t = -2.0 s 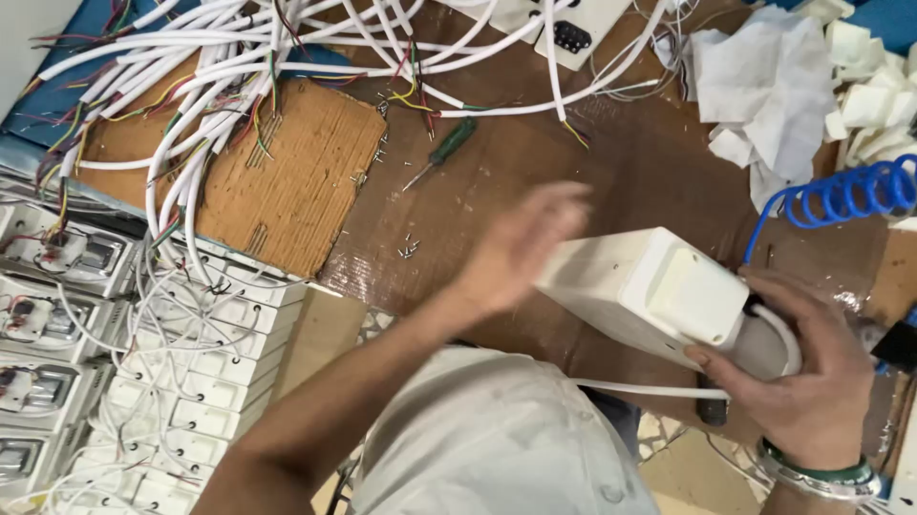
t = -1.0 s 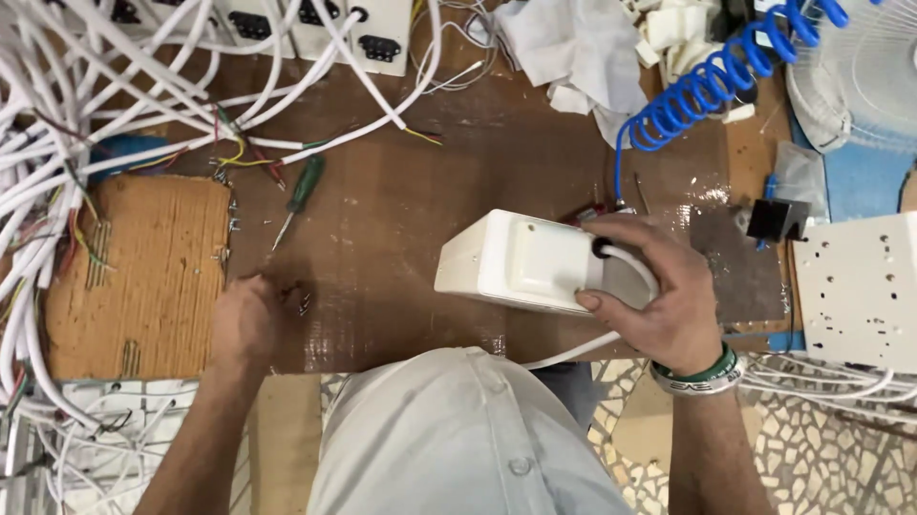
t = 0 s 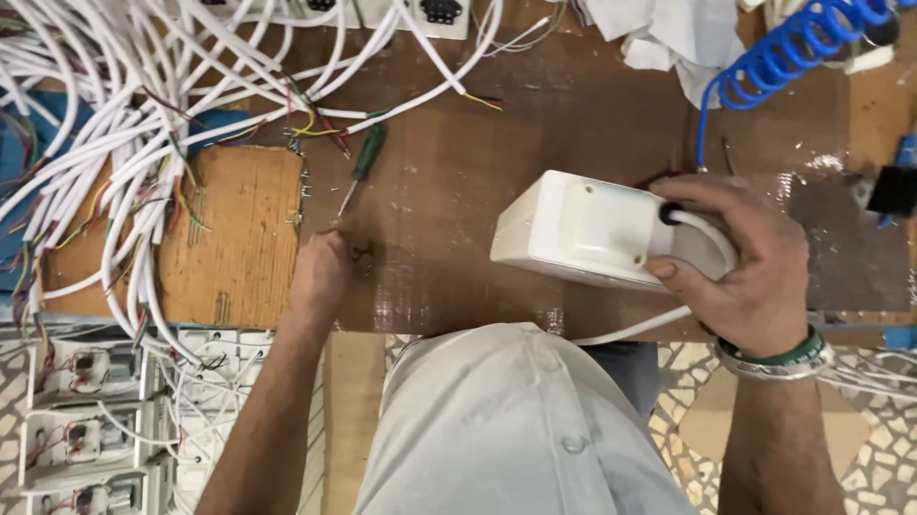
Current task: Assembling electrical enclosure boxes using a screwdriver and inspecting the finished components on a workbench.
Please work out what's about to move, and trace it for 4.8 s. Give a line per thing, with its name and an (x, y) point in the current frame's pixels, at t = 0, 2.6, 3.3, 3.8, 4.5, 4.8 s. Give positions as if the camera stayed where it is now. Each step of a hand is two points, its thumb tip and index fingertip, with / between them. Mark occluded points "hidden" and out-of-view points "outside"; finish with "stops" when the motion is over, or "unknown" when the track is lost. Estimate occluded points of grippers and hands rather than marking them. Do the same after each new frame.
white enclosure box with cable: (595, 233) (606, 238) (542, 128) (578, 129) (482, 139) (468, 109)
left hand: (339, 254)/(343, 253) (336, 251)/(335, 238) (521, 84)/(497, 24) (568, 86)/(579, 46) (645, 205)/(633, 176) (622, 212)/(612, 176)

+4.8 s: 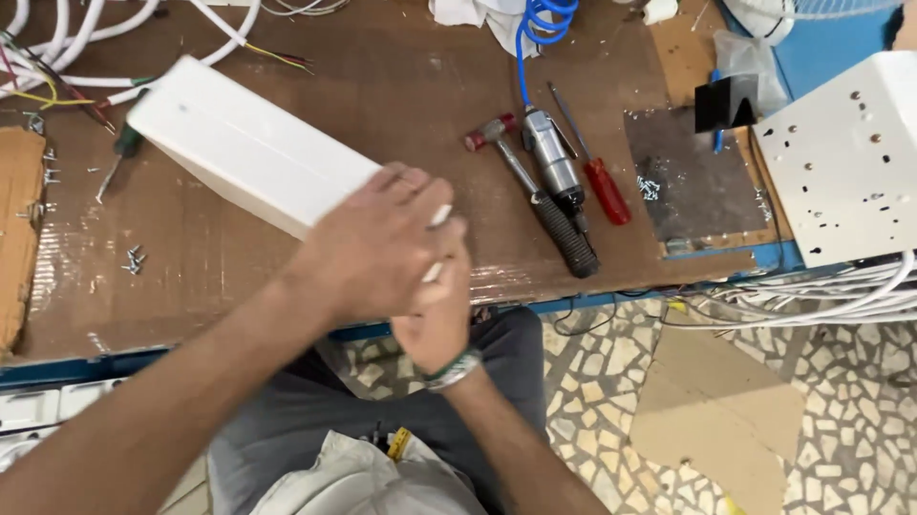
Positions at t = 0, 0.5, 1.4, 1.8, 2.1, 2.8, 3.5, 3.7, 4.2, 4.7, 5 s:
white enclosure box with cable: (272, 164) (258, 118) (267, 163) (262, 190) (279, 201) (293, 176) stops
red-handled screwdriver: (593, 167) (593, 167) (513, 270) (414, 260) (409, 264) (484, 336) (441, 388) stops
left hand: (452, 271)/(441, 233) (426, 237)/(425, 202) (401, 255)/(372, 203) (328, 292)/(278, 244) (110, 289)/(93, 272) (111, 269)/(98, 270) (317, 294)/(329, 288) (321, 297)/(326, 282) (320, 300)/(325, 280) (336, 306)/(334, 284) (335, 303)/(326, 273)
right hand: (385, 286)/(436, 228) (513, 241)/(550, 203) (454, 302)/(472, 264) (387, 298)/(417, 242) (384, 307)/(424, 243) (458, 369)/(477, 329) (456, 425)/(455, 382) (456, 427)/(454, 384) (458, 426)/(453, 382) (459, 420)/(455, 379) (458, 429)/(462, 385)

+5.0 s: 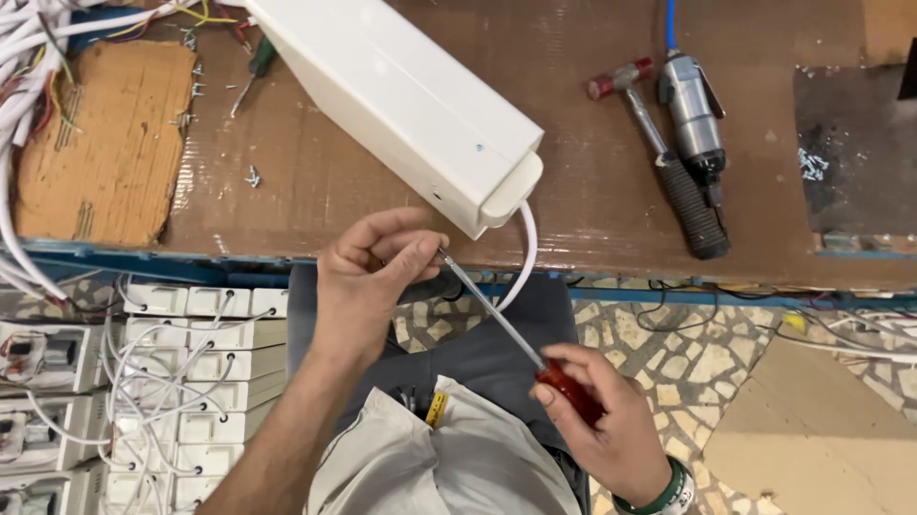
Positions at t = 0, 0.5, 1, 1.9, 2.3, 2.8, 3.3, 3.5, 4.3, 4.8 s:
white enclosure box with cable: (398, 104) (398, 104) (367, 96) (357, 101) (355, 100) (359, 105) (363, 99) (363, 99) (348, 96) (345, 82)
red-handled screwdriver: (533, 358) (569, 353) (634, 314) (626, 292) (623, 285) (634, 283) (640, 279) (639, 279) (629, 280) (647, 275)
small metal screw: (438, 250) (470, 232) (525, 189) (513, 195) (516, 189) (520, 190) hidden hidden hidden hidden
left hand: (427, 247)/(422, 215) (468, 254)/(474, 221) (455, 225)/(502, 149) (446, 233)/(494, 177) (448, 235)/(494, 173) (456, 225)/(495, 173) (465, 211)/(494, 187) (463, 208)/(491, 185) (464, 215)/(503, 161) (468, 213)/(489, 153)
right hand: (538, 397)/(550, 353) (582, 395)/(585, 355) (648, 357)/(654, 315) (648, 334)/(654, 295) (643, 326)/(647, 285) (644, 322)/(662, 279) (652, 316)/(673, 274) (655, 318)/(671, 273) (645, 317)/(670, 281) (654, 313)/(691, 290)

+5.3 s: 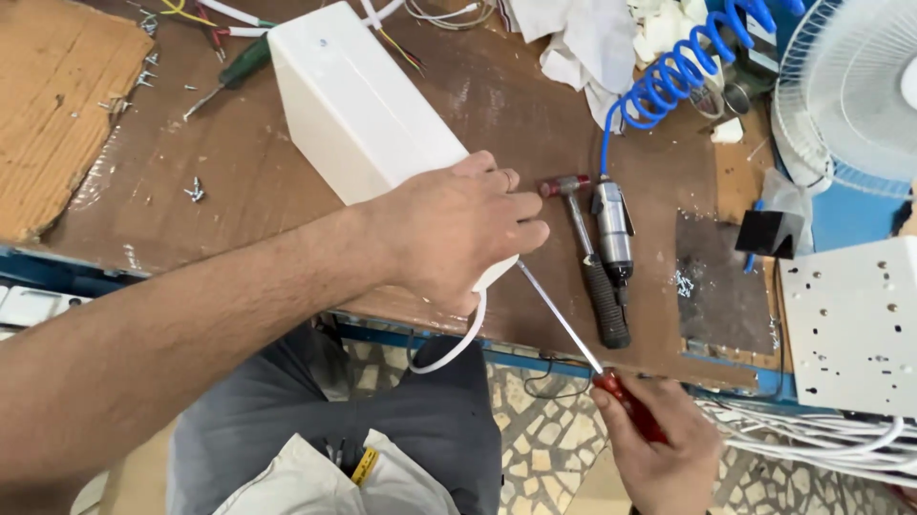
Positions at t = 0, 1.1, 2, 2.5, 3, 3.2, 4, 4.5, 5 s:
white enclosure box with cable: (380, 136) (452, 179) (403, 190) stops
red-handled screwdriver: (595, 365) (576, 356) (479, 410) (432, 437) (434, 415) (440, 415) (463, 414) (513, 434) (516, 437)
small metal screw: hidden hidden hidden hidden (324, 345) (323, 343) (353, 346) (409, 386) (420, 384)
left hand: (463, 285)/(511, 239) (494, 294)/(515, 261) (249, 229)/(247, 206) (145, 238)/(142, 243) (307, 360)/(315, 346) (306, 349)/(316, 336) (339, 349)/(349, 335) (401, 387)/(410, 362) (407, 383)/(417, 367)
right hand: (601, 395)/(612, 386) (582, 393)/(585, 388) unknown

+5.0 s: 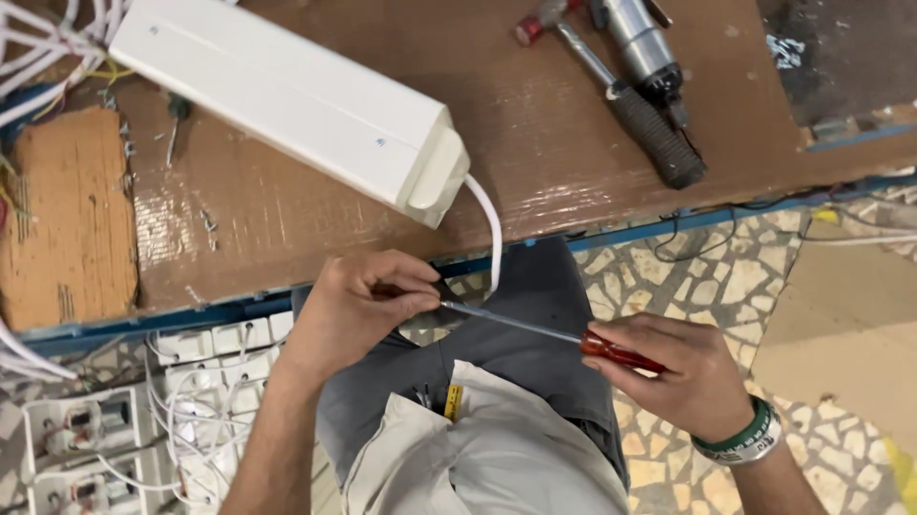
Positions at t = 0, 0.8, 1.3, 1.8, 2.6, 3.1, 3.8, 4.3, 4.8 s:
white enclosure box with cable: (289, 103) (289, 103) (289, 103) (315, 50) (410, 160) (411, 159) (413, 155) (403, 157) (265, 79)
red-handled screwdriver: (570, 339) (519, 332) (584, 292) (568, 278) (597, 276) (604, 261) (603, 253) (593, 260) (580, 283)
small metal screw: (443, 303) (410, 238) (497, 178) (477, 177) (505, 179) (502, 174) (511, 170) (500, 175) hidden
left hand: (430, 304)/(435, 286) (391, 245)/(394, 215) (443, 233)/(450, 217) (431, 180)/(455, 142) (444, 177)/(491, 135) (448, 183)/(489, 131) (454, 177)/(493, 134) (462, 185)/(513, 122) (457, 188)/(457, 100)
right hand: (595, 365)/(595, 327) (551, 354)/(531, 341) (606, 325)/(595, 299) (589, 312)/(583, 284) (613, 309)/(612, 281) (616, 295)/(622, 256) (611, 290)/(621, 244) (608, 302)/(628, 272) (595, 312)/(592, 290)

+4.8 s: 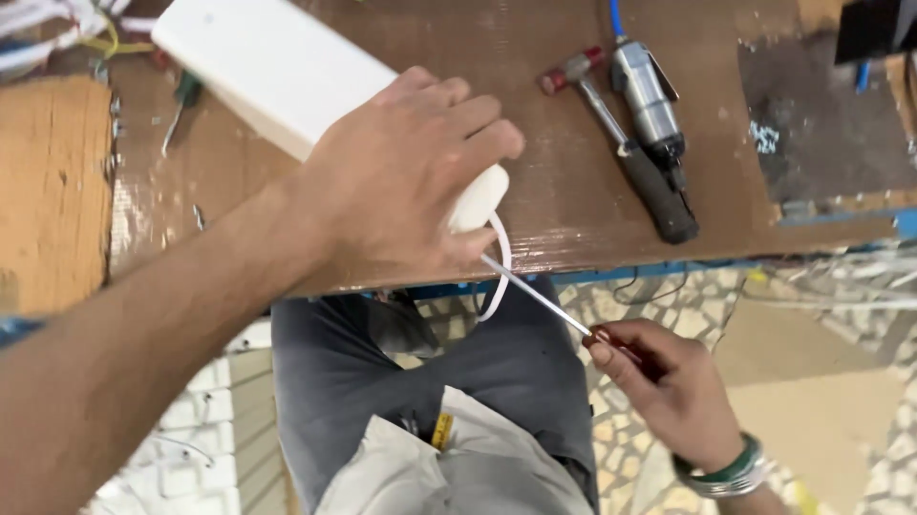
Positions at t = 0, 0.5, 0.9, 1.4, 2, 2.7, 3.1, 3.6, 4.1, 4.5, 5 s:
white enclosure box with cable: (308, 100) (380, 133) (380, 128) (384, 121) (354, 91) (343, 82) (342, 87) (350, 81) (334, 98) (363, 82) (361, 64)
red-handled screwdriver: (580, 328) (619, 316) (615, 322) (613, 319) (606, 309) (596, 322) (583, 326) (597, 334) (594, 305) (605, 295) (603, 292)
left hand: (484, 230)/(497, 146) (509, 239)/(528, 165) (511, 232)/(530, 157) (507, 236)/(528, 158) (498, 225)/(512, 154) (494, 217)/(505, 139) (496, 217)/(507, 137) (500, 217)/(524, 125) (499, 191)/(509, 117) (501, 188)/(520, 118) (513, 188)/(528, 119)
right hand: (593, 357)/(591, 335) (642, 348)/(649, 313) (637, 351)/(659, 334) (631, 358)/(662, 327) (623, 338)/(642, 323) (618, 352)/(607, 343) (614, 341)/(583, 363) (636, 344)/(601, 363) (598, 354)/(629, 319) (622, 336)/(623, 307) (625, 341)/(628, 300)

